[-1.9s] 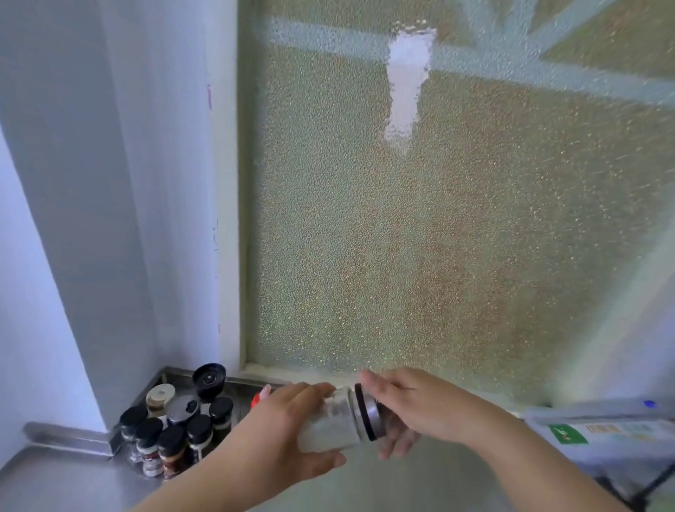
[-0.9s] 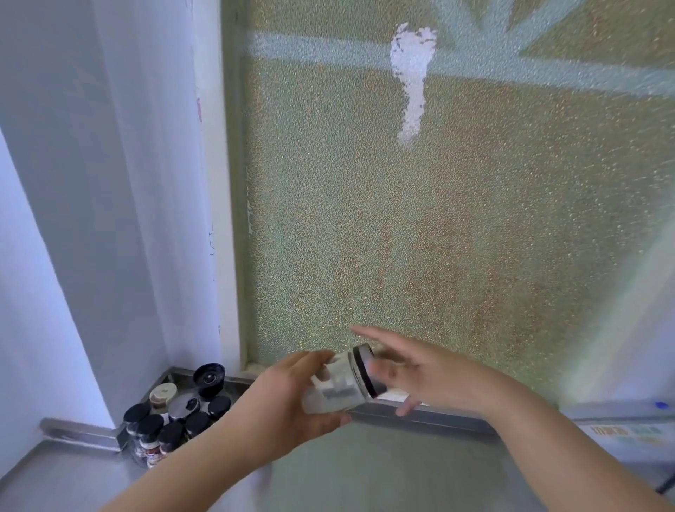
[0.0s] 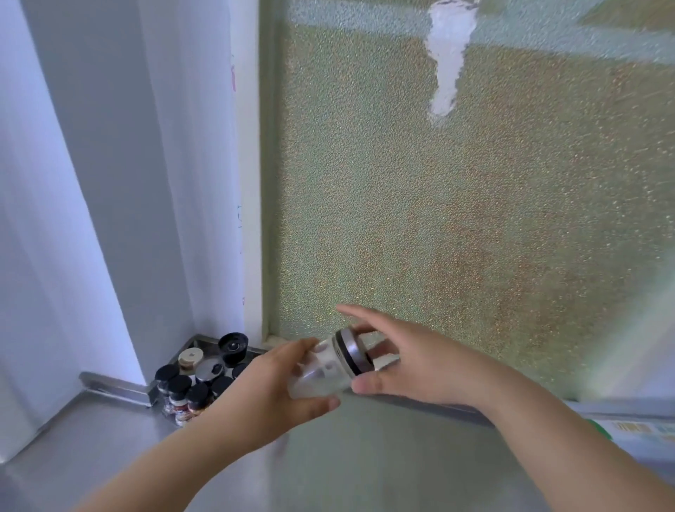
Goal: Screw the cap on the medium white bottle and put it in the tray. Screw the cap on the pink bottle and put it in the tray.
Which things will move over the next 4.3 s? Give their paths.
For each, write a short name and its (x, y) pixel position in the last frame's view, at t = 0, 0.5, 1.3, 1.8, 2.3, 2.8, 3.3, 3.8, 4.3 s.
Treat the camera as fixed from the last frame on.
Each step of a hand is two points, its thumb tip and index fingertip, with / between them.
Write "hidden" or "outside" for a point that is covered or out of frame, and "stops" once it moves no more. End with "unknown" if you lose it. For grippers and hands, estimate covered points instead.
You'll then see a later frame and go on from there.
clear white shaker bottle with silver cap: (328, 365) (277, 359) (249, 380) (267, 350) (247, 331) (224, 366) (219, 375) (228, 373) (228, 373)
pink bottle with red cap: (256, 382) (256, 382) (256, 382) (256, 382) (256, 382) (256, 382) (256, 382) (267, 383) (284, 365)
left hand: (347, 406)/(329, 342) (296, 397)/(285, 341) (240, 424)/(233, 367) (206, 430)/(222, 383) (154, 412)/(170, 364) (148, 388)/(177, 346) (191, 374)/(202, 356) (279, 408)/(270, 379) (293, 395)/(291, 361)
right hand: (342, 378)/(331, 320) (291, 373)/(282, 323) (251, 376)/(262, 354) (268, 348)/(280, 329) (251, 331)/(260, 310) (229, 368)/(231, 344) (225, 373)/(228, 342) (273, 381)/(267, 363) (312, 372)/(303, 350)

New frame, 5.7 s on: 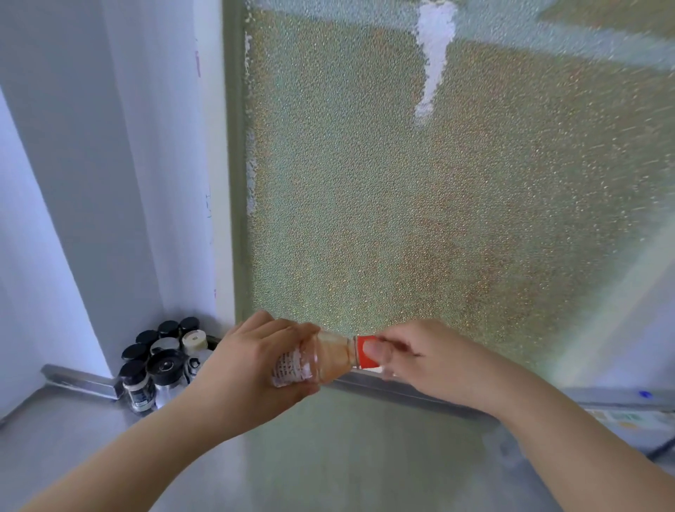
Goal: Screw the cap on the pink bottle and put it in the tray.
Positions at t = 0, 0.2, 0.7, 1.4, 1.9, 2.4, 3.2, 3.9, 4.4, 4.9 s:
clear white shaker bottle with silver cap: (196, 365) (196, 365) (196, 365) (196, 365) (196, 365) (196, 365) (196, 365) (196, 365) (196, 365) (170, 372)
pink bottle with red cap: (320, 358) (313, 356) (306, 358) (298, 361) (280, 364) (233, 382) (217, 380) (213, 352) (187, 366) (186, 363)
left hand: (319, 389)/(322, 329) (316, 387)/(319, 328) (309, 392)/(312, 330) (303, 393)/(304, 332) (284, 403)/(291, 336) (243, 421)/(241, 359) (202, 402)/(196, 360) (164, 444)/(183, 409) (107, 443)/(139, 402) (178, 388)/(181, 356)
right hand: (357, 351)/(364, 355) (352, 348)/(364, 356) (344, 371)/(338, 335) (362, 341)/(369, 362) (339, 348)/(344, 341) (276, 352)/(287, 350) (225, 339)/(229, 336) (228, 325)/(233, 322) (195, 338)/(201, 335) (183, 361)/(191, 336)

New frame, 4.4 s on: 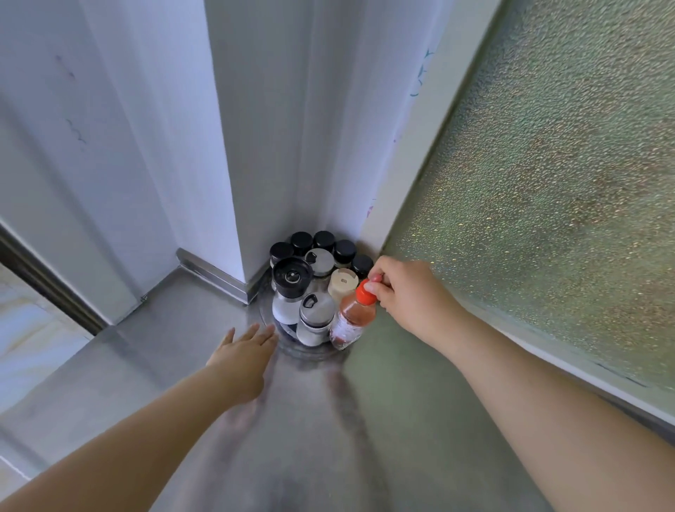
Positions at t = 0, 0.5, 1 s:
pink bottle with red cap: (354, 316) (350, 309) (335, 321)
left hand: (252, 365)/(279, 324) (329, 328)/(331, 289) (300, 329)/(317, 295)
right hand: (366, 281)/(370, 277) (344, 303)/(356, 274) (331, 315)/(337, 295)

